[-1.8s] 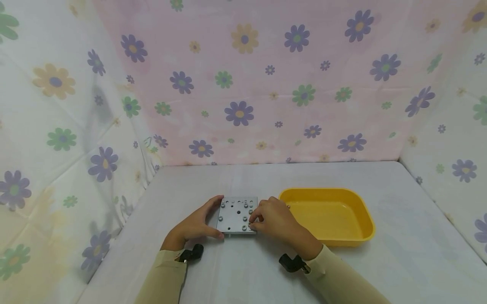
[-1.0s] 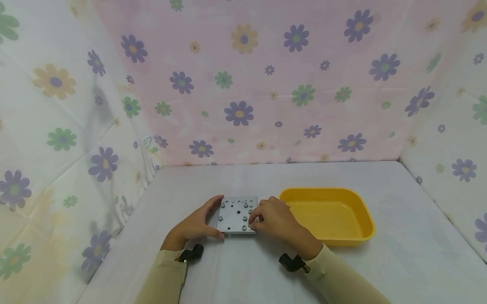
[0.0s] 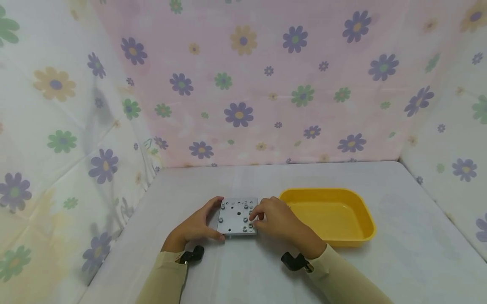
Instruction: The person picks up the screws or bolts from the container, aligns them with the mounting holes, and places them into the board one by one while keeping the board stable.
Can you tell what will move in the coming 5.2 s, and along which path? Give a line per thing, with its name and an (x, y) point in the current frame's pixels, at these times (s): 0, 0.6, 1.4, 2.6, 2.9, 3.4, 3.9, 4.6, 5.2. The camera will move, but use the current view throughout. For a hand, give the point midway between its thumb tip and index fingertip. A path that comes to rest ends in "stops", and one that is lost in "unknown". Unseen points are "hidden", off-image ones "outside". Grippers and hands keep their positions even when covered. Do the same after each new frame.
right hand: (247, 223) (247, 219) (258, 208) (278, 195) (282, 194) (286, 196) (288, 200) (287, 208) (287, 210)

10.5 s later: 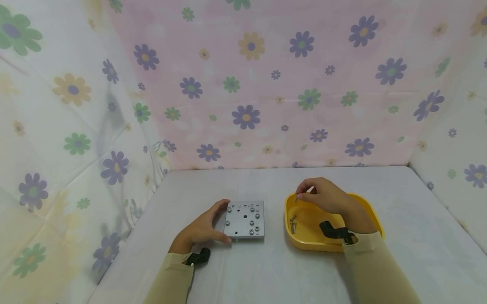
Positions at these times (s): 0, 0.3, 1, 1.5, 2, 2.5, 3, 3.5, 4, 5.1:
small silver screw: (297, 199) (296, 196) (286, 194) (277, 197) (269, 203) (261, 207) (253, 208) (250, 210) (247, 211) (245, 213)
right hand: (292, 196) (292, 192) (282, 191) (273, 195) (264, 202) (256, 207) (249, 207) (244, 208) (242, 212) (239, 213)

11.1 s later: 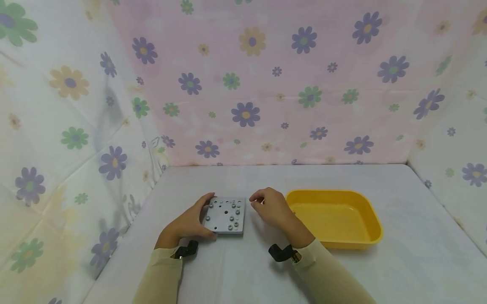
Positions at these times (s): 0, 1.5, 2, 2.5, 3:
square metal board with holes: (225, 215) (212, 215) (212, 215) (214, 215) (227, 215)
small silver screw: hidden (237, 215) (236, 214) (238, 208) (248, 202)
left hand: (211, 214) (197, 214) (198, 214) (200, 215) (214, 214)
right hand: (246, 202) (230, 218) (231, 216) (232, 209) (243, 201)

